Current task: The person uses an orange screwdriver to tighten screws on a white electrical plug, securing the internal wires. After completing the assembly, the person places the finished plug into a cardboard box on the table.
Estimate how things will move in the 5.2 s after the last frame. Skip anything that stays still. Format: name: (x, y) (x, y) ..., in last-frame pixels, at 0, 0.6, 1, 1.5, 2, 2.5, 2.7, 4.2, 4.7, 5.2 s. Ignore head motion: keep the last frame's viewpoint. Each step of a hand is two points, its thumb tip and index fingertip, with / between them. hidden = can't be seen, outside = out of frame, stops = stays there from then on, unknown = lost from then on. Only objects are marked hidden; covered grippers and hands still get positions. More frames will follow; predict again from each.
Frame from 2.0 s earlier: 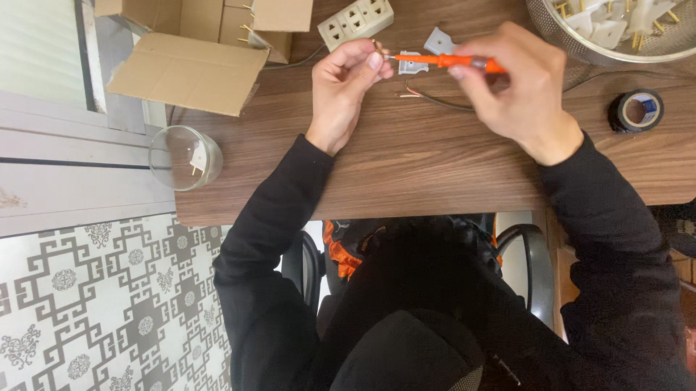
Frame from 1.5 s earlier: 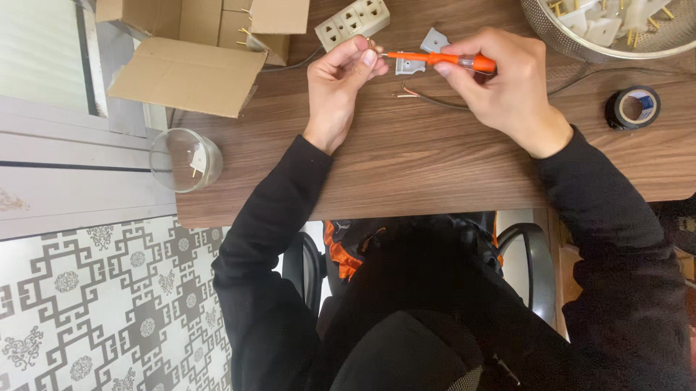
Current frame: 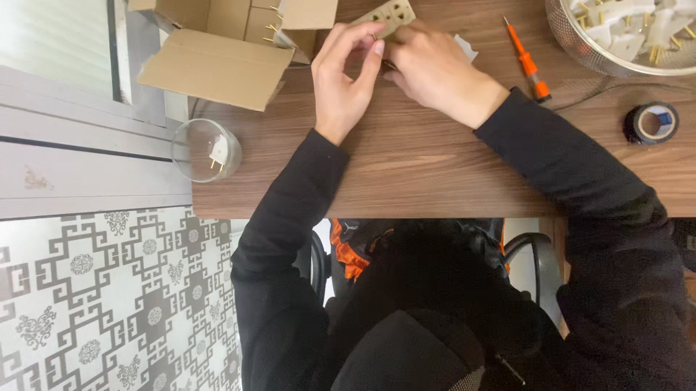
brass plug pin: (375, 37) (391, 59) (418, 50) (418, 58) stops
left hand: (377, 42)/(383, 28) (389, 65)/(400, 64) (415, 59)/(420, 45) (416, 61)/(417, 54) (411, 61)/(413, 59) (411, 64)/(412, 63) (411, 64)/(410, 66) (429, 72)/(424, 60) (418, 74)/(423, 68) (413, 73)/(415, 74)
right hand: (389, 72)/(384, 46) (457, 25)/(457, 30) (424, 40)/(426, 40) (429, 59)/(428, 58) (422, 70)/(425, 59) (425, 75)/(424, 64) (425, 80)/(429, 67) (427, 60)/(433, 59) (427, 68)/(429, 65) (426, 73)/(427, 68)

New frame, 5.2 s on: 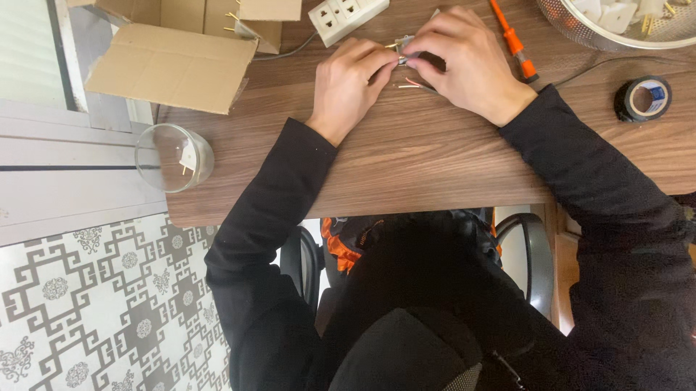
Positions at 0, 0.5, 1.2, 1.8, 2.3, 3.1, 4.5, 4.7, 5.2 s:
white plug base shell: (407, 49) (408, 48) (413, 48) (413, 48) (406, 53) (405, 35) (390, 34) (389, 46) (385, 44)
white plug cover shell: (436, 15) (436, 15) (439, 26) (419, 38) (408, 49) (406, 32) (391, 32) (390, 44) (386, 42)
brass plug pin: (393, 46) (393, 46) (393, 46) (393, 46) (390, 41) (385, 35) (365, 38) (372, 46) hidden
brass plug pin: (401, 60) (401, 62) (403, 60) (398, 60) (394, 55) (388, 45) hidden hidden hidden
left hand: (392, 59)/(394, 60) (391, 63)/(391, 65) (397, 63)/(399, 58) (385, 45)/(387, 37) (402, 61)/(404, 40) (399, 47)/(400, 23) (383, 39)/(382, 21) (392, 47)/(390, 30) (382, 40)/(382, 27)
right hand: (405, 58)/(406, 52) (407, 59)/(403, 58) (450, 27)/(446, 18) (417, 48)/(412, 34) (409, 53)/(403, 46) (409, 39)/(403, 24) (410, 26)/(410, 29) (398, 37)/(400, 39) (396, 46)/(394, 43)

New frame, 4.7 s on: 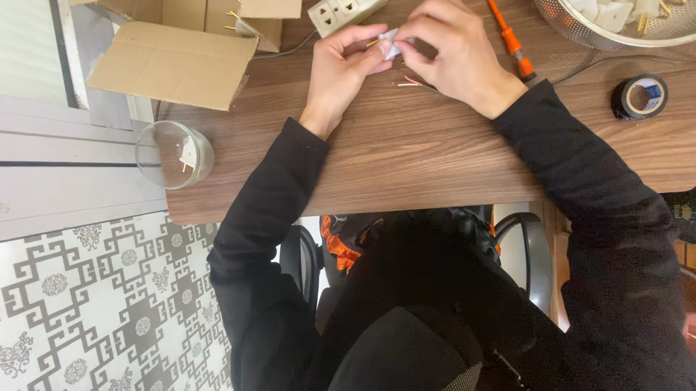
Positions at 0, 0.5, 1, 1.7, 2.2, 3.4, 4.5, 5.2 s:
white plug base shell: (389, 45) (385, 42) (385, 40) (387, 41) (395, 49) (392, 40) (380, 26) (387, 32)
white plug cover shell: (390, 42) (386, 40) (387, 38) (388, 39) (396, 48) (393, 38) (383, 25) (390, 31)
small metal screw: (406, 61) (406, 61) (406, 61) (406, 61) (406, 61) (406, 61) (406, 61) (403, 35)
left hand: (392, 45)/(390, 29) (382, 38)/(382, 25) (385, 39)/(385, 24) (387, 41)/(386, 24) (396, 48)/(394, 31) (386, 38)/(388, 25) (373, 29)/(373, 34) (375, 32)/(384, 41)
right hand: (398, 35)/(400, 37) (396, 43)/(394, 41) (395, 44)/(389, 38) (398, 46)/(397, 48) (398, 41)/(402, 38) (409, 36)/(402, 30) (413, 61)/(417, 53) (409, 33)/(414, 34)

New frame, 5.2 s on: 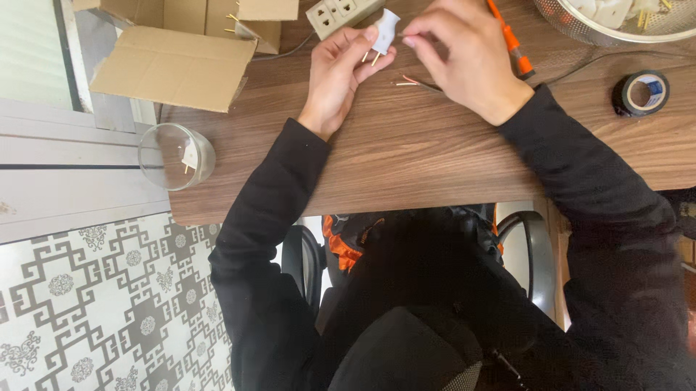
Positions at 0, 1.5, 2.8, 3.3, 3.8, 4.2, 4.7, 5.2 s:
orange screwdriver: (509, 35) (509, 35) (430, 33) (431, 38) (431, 57) (434, 42) (434, 48) (438, 50)
white plug base shell: (384, 33) (393, 39) (369, 24) (372, 25) (380, 32) (376, 30) (376, 29) (382, 33)
white plug cover shell: (387, 32) (395, 38) (371, 22) (374, 24) (382, 30) (379, 29) (378, 28) (384, 32)
brass plug pin: (365, 56) (374, 63) (353, 49) (355, 51) (362, 58) (360, 56) (360, 56) (364, 60)
small metal screw: (400, 36) (396, 44) (375, 28) (377, 30) (384, 39) (381, 34) (381, 34) (386, 39)
left hand: (372, 33)/(381, 42) (386, 39)/(389, 49) (354, 26)/(363, 36) (360, 26)/(367, 41) (372, 33)/(375, 43) (366, 31)/(371, 44) (367, 30)/(370, 46) (373, 36)/(376, 47)
right hand: (406, 34)/(411, 34) (394, 40)/(406, 43) (449, 34)/(439, 25) (446, 41)/(435, 27) (418, 71)/(432, 50) (435, 58)/(453, 37) (426, 58)/(446, 46) (417, 62)/(460, 51)

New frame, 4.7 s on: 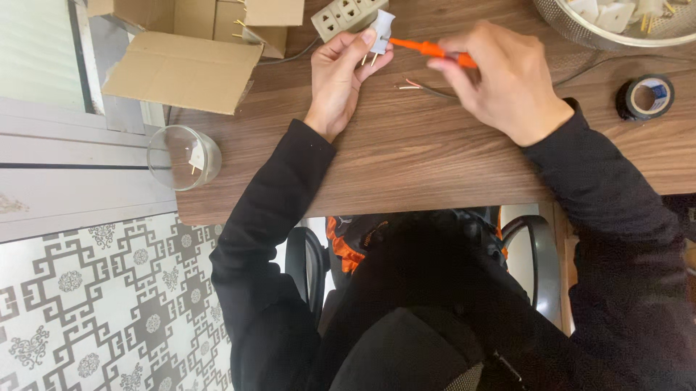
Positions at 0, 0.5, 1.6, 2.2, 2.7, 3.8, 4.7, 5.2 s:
right hand: (430, 61)/(450, 49) (420, 65)/(464, 54) (430, 52)/(469, 47) (438, 51)/(456, 38) (440, 60)/(449, 36) (433, 67)/(442, 67) (429, 42)/(448, 50) (440, 39)/(457, 40)

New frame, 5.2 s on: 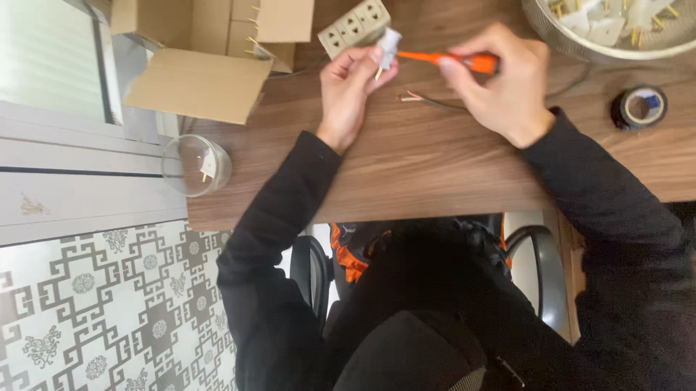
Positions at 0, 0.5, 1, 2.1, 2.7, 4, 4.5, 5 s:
orange screwdriver: (449, 60) (468, 38) (457, 43) stops
white plug base shell: (387, 48) (388, 70) outside hidden hidden hidden hidden hidden
white plug cover shell: (389, 47) (389, 67) outside hidden hidden hidden hidden hidden
brass plug pin: (378, 74) (371, 93) hidden hidden hidden hidden hidden hidden
left hand: (378, 54)/(381, 57) (393, 92)/(382, 57) (221, 12)/outside (267, 57)/(264, 52) (251, 3)/(258, 5) outside (242, 17)/(254, 18) (391, 150)/(397, 135)
right hand: (442, 55)/(458, 55) (468, 72)/(467, 45) (469, 74)/(467, 50) (462, 75)/(460, 46) stops

